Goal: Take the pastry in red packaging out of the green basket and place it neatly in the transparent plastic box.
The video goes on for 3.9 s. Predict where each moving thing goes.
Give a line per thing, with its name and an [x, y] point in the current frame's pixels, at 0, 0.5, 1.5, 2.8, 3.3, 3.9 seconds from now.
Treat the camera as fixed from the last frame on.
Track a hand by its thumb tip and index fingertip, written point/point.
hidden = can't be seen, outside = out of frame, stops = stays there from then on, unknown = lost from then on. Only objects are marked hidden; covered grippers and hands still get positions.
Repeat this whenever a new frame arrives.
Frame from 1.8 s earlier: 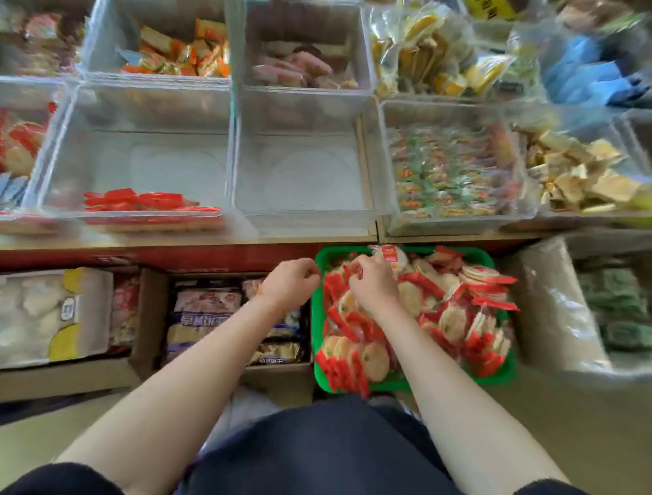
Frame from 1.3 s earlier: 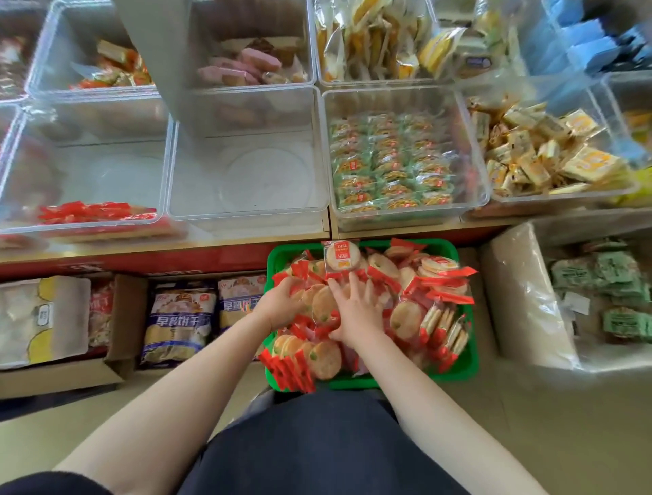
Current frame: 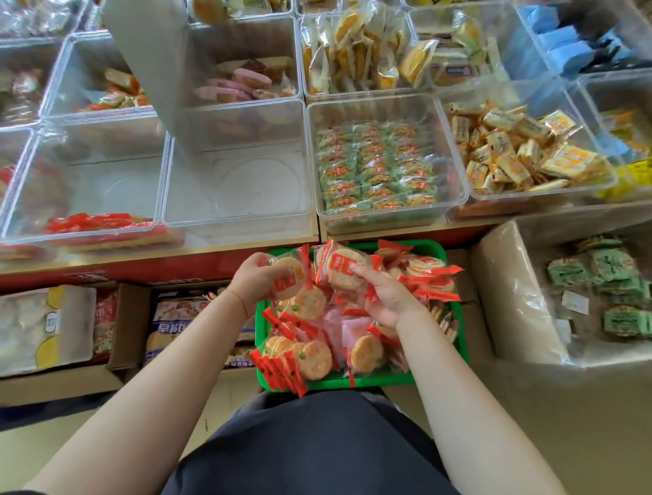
round pastry in red wrapper: [287, 275] [295, 292] [71, 196] [111, 209] [114, 216] hidden
round pastry in red wrapper: [342, 268] [324, 254] [114, 201] [136, 206] [133, 211] [121, 210]
left hand: [292, 272]/[282, 265] [284, 298]/[285, 290] [67, 207]/[65, 202] [114, 208]/[121, 203] [102, 205]/[114, 205] [174, 272]/[182, 279]
right hand: [348, 270]/[342, 269] [326, 259]/[323, 256] [122, 192]/[121, 191] [145, 200]/[147, 198] [136, 209]/[142, 204] [228, 282]/[236, 268]

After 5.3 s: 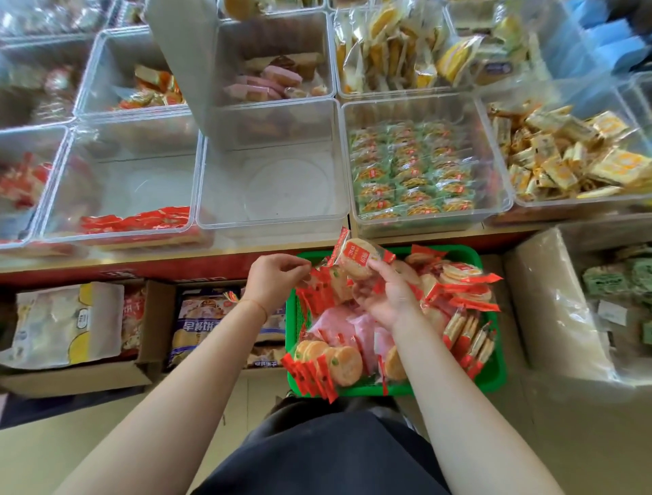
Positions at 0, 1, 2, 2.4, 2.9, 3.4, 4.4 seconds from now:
round pastry in red wrapper: [358, 257] [32, 267] [89, 199] [89, 207] [89, 207] hidden hidden
round pastry in red wrapper: hidden hidden [76, 174] [90, 181] [117, 206] [108, 206] [108, 206]
left hand: [307, 268]/[310, 266] [31, 235]/[35, 239] [66, 184]/[61, 179] [74, 188]/[78, 183] [60, 189]/[70, 166] [69, 193]/[74, 172] [287, 323]/[296, 325]
right hand: [362, 263]/[361, 262] [43, 258]/[71, 254] [116, 202]/[106, 189] [96, 178]/[100, 158] [123, 204]/[122, 201] [102, 203]/[114, 188] [356, 297]/[358, 270]

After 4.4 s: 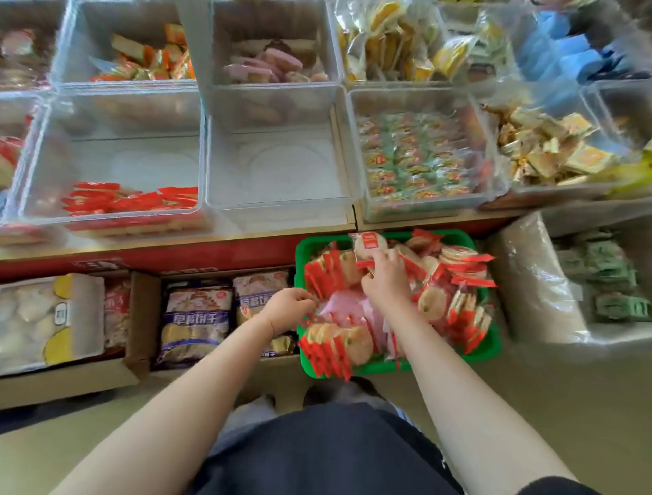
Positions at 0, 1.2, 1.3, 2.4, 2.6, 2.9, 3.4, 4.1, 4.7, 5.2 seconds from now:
round pastry in red wrapper: [369, 247] [333, 262] [330, 266] [274, 245] [189, 243] [49, 239] [100, 158] [122, 187] [122, 187] hidden
round pastry in red wrapper: hidden hidden hidden [271, 270] [172, 264] [15, 229] [33, 154] [78, 156] [130, 166] [122, 175]
left hand: [308, 304]/[315, 307] [360, 253]/[360, 262] [346, 266]/[346, 265] [275, 258]/[285, 254] [182, 258]/[192, 247] [21, 226]/[44, 224] [46, 165]/[37, 160] [69, 168]/[69, 164] [73, 179]/[69, 144] [79, 180]/[74, 149]
right hand: [372, 277]/[371, 252] [350, 275]/[355, 280] [358, 266]/[365, 284] [296, 258]/[283, 245] [223, 253]/[195, 242] [87, 229]/[76, 233] [117, 166]/[127, 158] [110, 152]/[113, 133] [154, 155]/[147, 157] [144, 175]/[143, 175]

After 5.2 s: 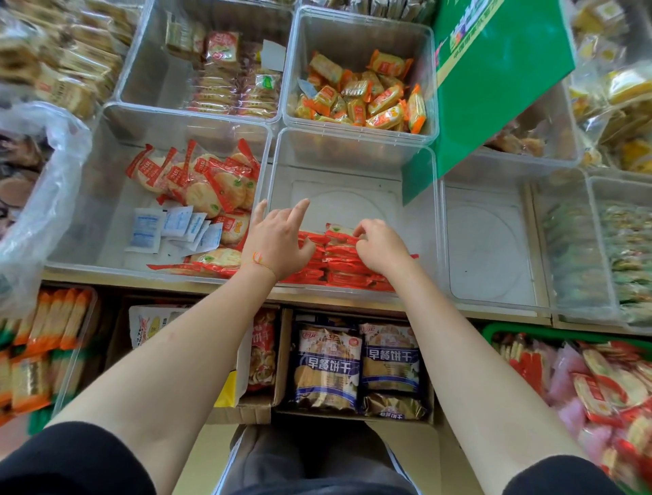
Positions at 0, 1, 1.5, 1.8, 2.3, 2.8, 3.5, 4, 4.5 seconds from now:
round pastry in red wrapper: [342, 234] [405, 275] hidden hidden hidden hidden hidden hidden hidden
round pastry in red wrapper: hidden [545, 379] [518, 368] [578, 363] [511, 382] [319, 307] [327, 221] [339, 221] [382, 219]
round pastry in red wrapper: hidden [530, 382] [507, 372] [592, 371] [535, 430] [384, 344] [390, 239] [354, 235] [354, 235]
left hand: [308, 238]/[304, 200] [520, 413]/[513, 403] [522, 422]/[510, 407] [520, 412]/[522, 405] [516, 372]/[502, 372] [322, 338]/[320, 308] [327, 235]/[308, 235] [329, 237]/[315, 234] [317, 240]/[306, 217]
right hand: [364, 238]/[354, 233] [562, 396]/[554, 364] [525, 395]/[526, 348] [575, 373]/[577, 362] [526, 406]/[505, 382] [383, 337]/[377, 312] [406, 234]/[386, 224] [361, 228]/[358, 186] [400, 220]/[380, 211]

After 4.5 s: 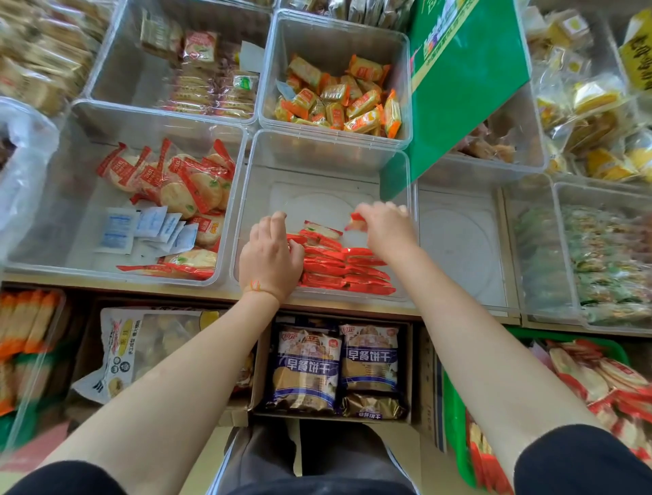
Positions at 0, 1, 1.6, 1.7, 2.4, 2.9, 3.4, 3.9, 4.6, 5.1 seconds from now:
round pastry in red wrapper: [357, 221] [364, 243] [364, 243] [364, 243] [364, 243] hidden hidden hidden hidden hidden
round pastry in red wrapper: [323, 231] [302, 238] hidden hidden hidden hidden hidden hidden hidden hidden
round pastry in red wrapper: hidden hidden hidden hidden hidden [589, 406] [648, 421] [602, 469] outside [590, 440]
round pastry in red wrapper: hidden hidden hidden hidden hidden hidden hidden [620, 430] outside [645, 426]
left hand: [291, 241]/[281, 218] [288, 246]/[283, 237] [304, 254]/[296, 249] [330, 275]/[321, 269] [527, 411]/[529, 414] [568, 422]/[565, 423] [620, 430]/[596, 410] [636, 462]/[591, 440] outside [595, 414]/[588, 421]
right hand: [374, 222]/[355, 213] [314, 241]/[306, 243] [354, 243]/[356, 233] [380, 263]/[374, 260] [584, 402]/[578, 384] [619, 451]/[590, 412] outside [630, 450]/[618, 447] outside outside/[635, 421]

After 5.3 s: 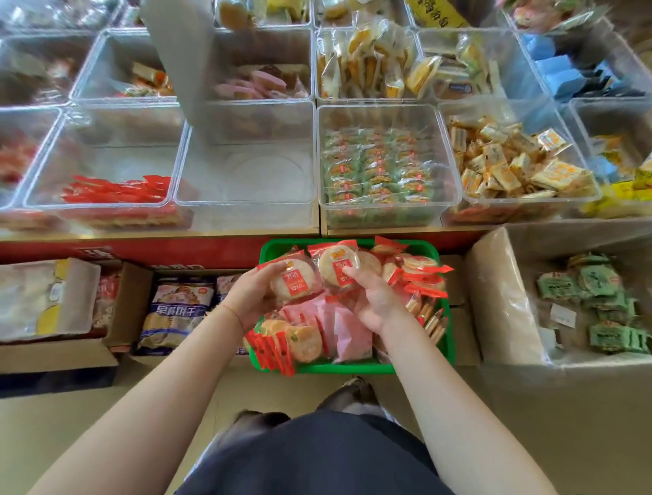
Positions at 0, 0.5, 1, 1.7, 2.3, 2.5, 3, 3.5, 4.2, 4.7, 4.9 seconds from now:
round pastry in red wrapper: [292, 279] [155, 268] [15, 201] [70, 138] [79, 144] [79, 149] [108, 157] [109, 132] [104, 142] [99, 171] [92, 174]
round pastry in red wrapper: [337, 264] [195, 266] [60, 237] [101, 146] [114, 173] [114, 173] [114, 173] [114, 173] [114, 173] hidden hidden
left hand: [288, 267]/[290, 269] [149, 275]/[161, 266] [13, 213]/[20, 219] [58, 150]/[53, 153] [64, 154]/[63, 158] [67, 156]/[69, 153] [66, 165]/[60, 135] [65, 164]/[60, 137] [56, 166]/[52, 141] [48, 165]/[54, 145] [52, 169]/[54, 145]
right hand: [341, 273]/[336, 268] [186, 272]/[208, 255] [70, 225]/[87, 230] [111, 152]/[112, 146] [100, 140]/[97, 118] [82, 148]/[77, 143] [117, 163]/[113, 151] [116, 140]/[115, 138] [105, 146]/[110, 137] [100, 173]/[101, 172] [90, 170]/[95, 173]

